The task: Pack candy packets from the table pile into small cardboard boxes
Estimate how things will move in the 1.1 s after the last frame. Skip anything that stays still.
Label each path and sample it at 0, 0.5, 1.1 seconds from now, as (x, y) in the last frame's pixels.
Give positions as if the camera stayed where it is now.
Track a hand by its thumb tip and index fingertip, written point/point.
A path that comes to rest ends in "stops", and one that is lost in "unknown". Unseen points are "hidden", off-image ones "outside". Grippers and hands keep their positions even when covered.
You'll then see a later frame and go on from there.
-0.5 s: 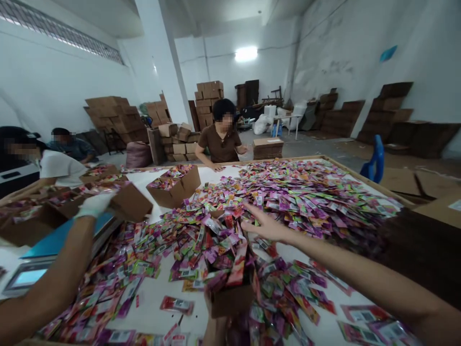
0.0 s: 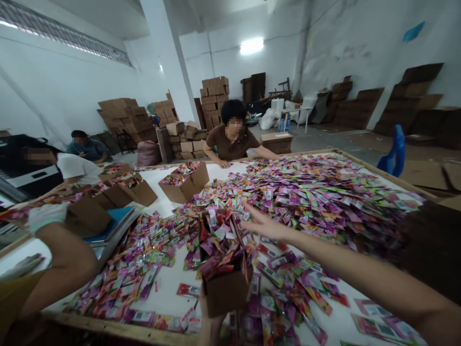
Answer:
right hand: (237, 225)/(233, 213) (200, 264)/(198, 254) (265, 263)/(260, 251)

